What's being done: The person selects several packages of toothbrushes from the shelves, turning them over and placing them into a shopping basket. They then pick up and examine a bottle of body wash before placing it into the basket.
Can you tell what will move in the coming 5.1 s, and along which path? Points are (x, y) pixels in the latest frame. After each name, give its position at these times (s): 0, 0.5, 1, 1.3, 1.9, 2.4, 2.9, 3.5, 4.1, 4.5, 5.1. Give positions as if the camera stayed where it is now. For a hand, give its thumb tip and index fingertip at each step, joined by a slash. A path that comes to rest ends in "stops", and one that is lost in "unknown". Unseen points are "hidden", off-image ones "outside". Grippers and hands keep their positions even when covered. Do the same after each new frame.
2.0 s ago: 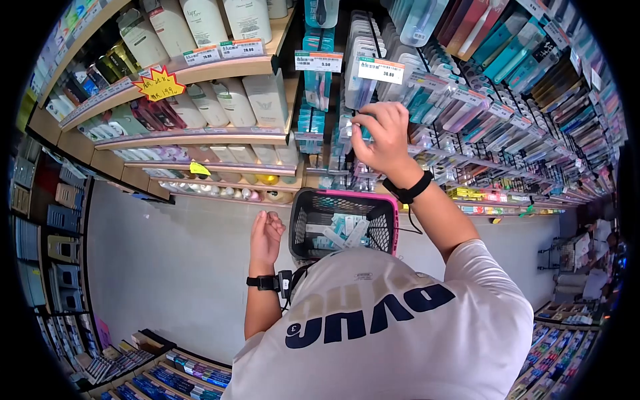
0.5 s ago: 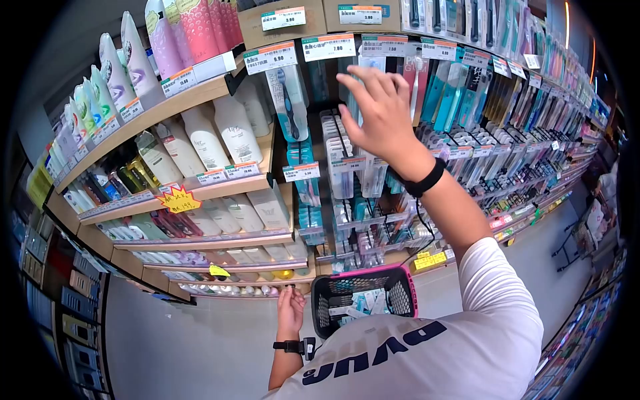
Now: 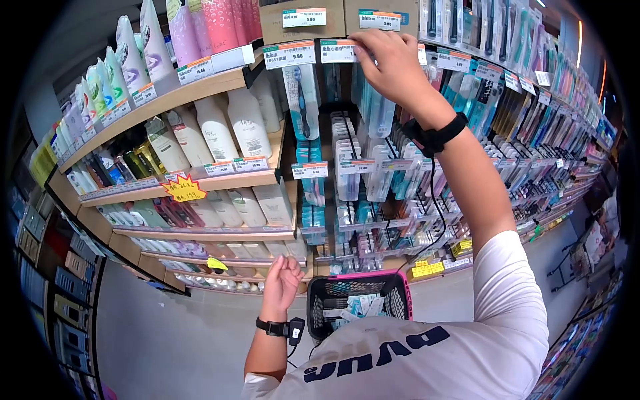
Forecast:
white twin pack of purple toothbrushes: (348, 183) (348, 183) (348, 183) (348, 183) (348, 183) (348, 183) (348, 183) (348, 183) (338, 179) (344, 214) (370, 269)
left hand: (279, 257)/(284, 266) (327, 127)/(322, 109) (332, 61)/(329, 28) (325, 63)/(331, 35) (327, 65)/(335, 36) (331, 64)/(336, 35) (319, 75)/(323, 27) (288, 236)/(290, 232) (291, 243)/(293, 240) (321, 249)/(324, 240) (350, 286)/(354, 280)
right hand: (360, 49)/(357, 39) (362, 48)/(358, 39) (367, 58)/(357, 34) (374, 57)/(358, 33) (378, 60)/(363, 39) (376, 57)/(361, 37) (394, 82)/(389, 43) (361, 196)/(369, 183) (343, 176)/(347, 173) (348, 205)/(347, 199) (374, 270)/(375, 248)

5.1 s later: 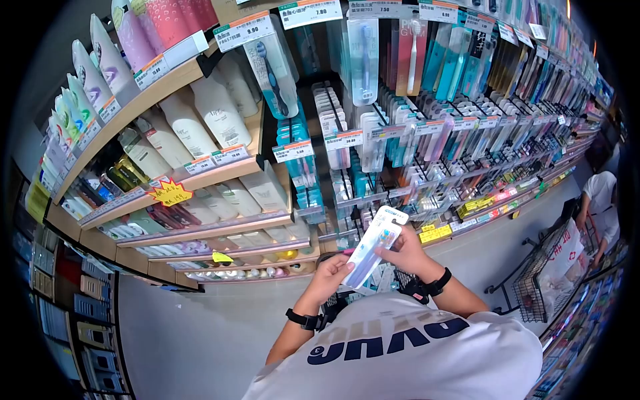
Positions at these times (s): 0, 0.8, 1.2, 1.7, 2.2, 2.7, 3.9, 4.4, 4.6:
white twin pack of purple toothbrushes: (373, 248) (315, 242) (317, 232) (365, 218) (377, 221) (392, 226) (411, 190) (355, 226) (329, 239)
left hand: (354, 268)/(358, 261) (312, 285)/(312, 269) (321, 274)/(322, 257) (357, 270)/(358, 249) (355, 270)/(355, 252) (350, 257)/(353, 246) (385, 240)/(382, 218) (344, 255)/(348, 244) (317, 255)/(328, 255)
right hand: (376, 250)/(375, 226) (330, 252)/(331, 227) (327, 265)/(329, 236) (365, 254)/(366, 252) (369, 256)/(369, 251) (371, 256)/(373, 250) (395, 231)/(399, 220) (353, 233)/(352, 224) (328, 251)/(329, 237)

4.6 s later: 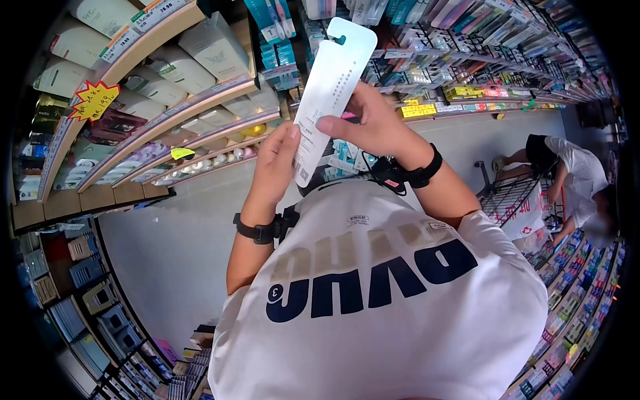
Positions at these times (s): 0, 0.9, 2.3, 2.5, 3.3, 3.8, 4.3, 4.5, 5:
white twin pack of purple toothbrushes: (331, 100) (339, 97) (326, 106) (317, 106) (333, 125) (431, 137) (465, 144) (460, 136) (431, 126)
left hand: (299, 130)/(314, 128) (315, 147)/(324, 133) (315, 148)/(303, 117) (310, 153)/(292, 121) (331, 153)/(331, 140) (417, 154)/(414, 128) (455, 163)/(438, 133) (451, 162)/(434, 132) (422, 159)/(408, 128)
right hand: (319, 123)/(317, 100) (361, 69)/(347, 60) (321, 144)/(316, 142) (319, 152)/(317, 150) (342, 167)/(337, 155) (451, 127)/(452, 125) (484, 139)/(475, 127) (479, 131)/(471, 129) (447, 122)/(440, 115)

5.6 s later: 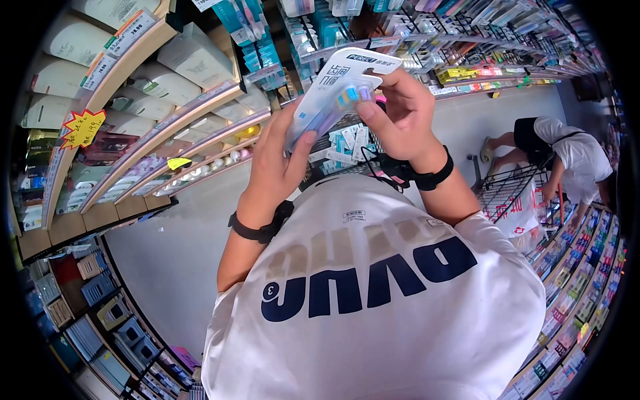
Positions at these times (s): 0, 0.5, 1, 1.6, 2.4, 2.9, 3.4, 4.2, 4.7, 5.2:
white twin pack of purple toothbrushes: (333, 97) (308, 105) (366, 93) (502, 123) (490, 107) (508, 132) (499, 113) (438, 75) (387, 77) (426, 105)
left hand: (314, 135)/(298, 101) (292, 133)/(282, 98) (344, 121)/(330, 90) (467, 134)/(466, 118) (441, 128)/(438, 122) (475, 120)/(464, 105) (485, 121)/(472, 117) (408, 113)/(410, 106) (357, 145)/(360, 138) (425, 141)/(425, 122)
right hand: (354, 107)/(363, 90) (326, 121)/(338, 98) (406, 108)/(410, 95) (527, 143)/(527, 121) (524, 122)/(521, 114) (510, 165)/(501, 145) (496, 128)/(489, 109) (473, 76)/(461, 64) (432, 130)/(420, 84) (436, 136)/(437, 131)

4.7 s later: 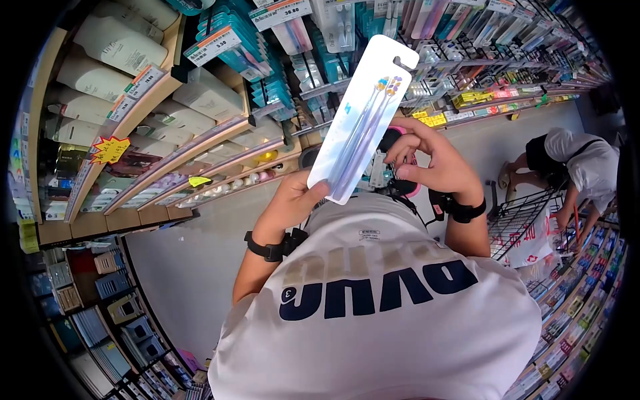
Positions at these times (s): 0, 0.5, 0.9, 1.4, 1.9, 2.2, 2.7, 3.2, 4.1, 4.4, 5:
white twin pack of purple toothbrushes: (362, 120) (404, 143) (445, 133) (358, 129) (340, 145) (312, 149) (265, 151) (317, 142) (219, 211) (232, 196) (254, 190)
left hand: (329, 186)/(337, 178) (399, 180)/(405, 160) (442, 162)/(443, 154) (383, 159)/(378, 147) (343, 181)/(345, 169) (312, 184)/(318, 175) (271, 195)/(278, 183) (320, 199)/(324, 180) (243, 243)/(243, 231) (246, 233)/(249, 220) (264, 230)/(268, 216)
right hand: (400, 172)/(390, 126) (412, 175)/(413, 170) (457, 156)/(457, 156) (409, 145)/(396, 127) (347, 173)/(346, 164) (314, 179)/(313, 171) (265, 176)/(266, 168) (315, 186)/(304, 175) (228, 239)/(228, 234) (235, 225)/(234, 217) (257, 218)/(255, 209)

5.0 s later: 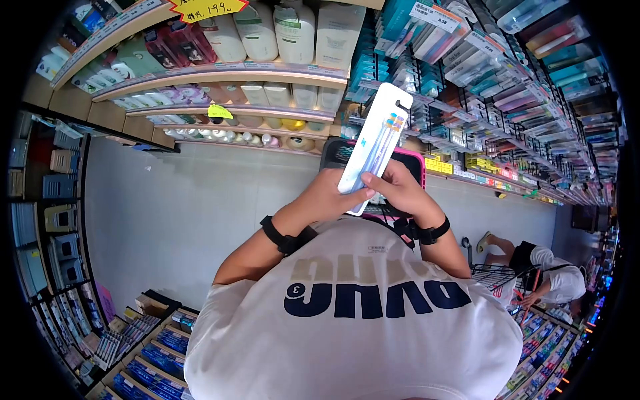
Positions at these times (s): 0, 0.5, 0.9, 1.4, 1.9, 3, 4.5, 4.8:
white twin pack of purple toothbrushes: (376, 149) (401, 212) (418, 250) (427, 208) (403, 166) (414, 162) (363, 144) (389, 149)
left hand: (371, 194)/(372, 182) (403, 257)/(400, 241) (421, 294)/(415, 282) (429, 255)/(424, 241) (379, 224)/(380, 198) (396, 203)/(394, 192) (341, 194)/(332, 187) (365, 198)/(359, 187)
right hand: (365, 178)/(356, 168) (420, 244)/(409, 234) (437, 266)/(423, 251) (437, 227)/(426, 221) (410, 172)/(401, 166) (418, 171)/(410, 174) (363, 157)/(356, 140) (396, 160)/(394, 147)

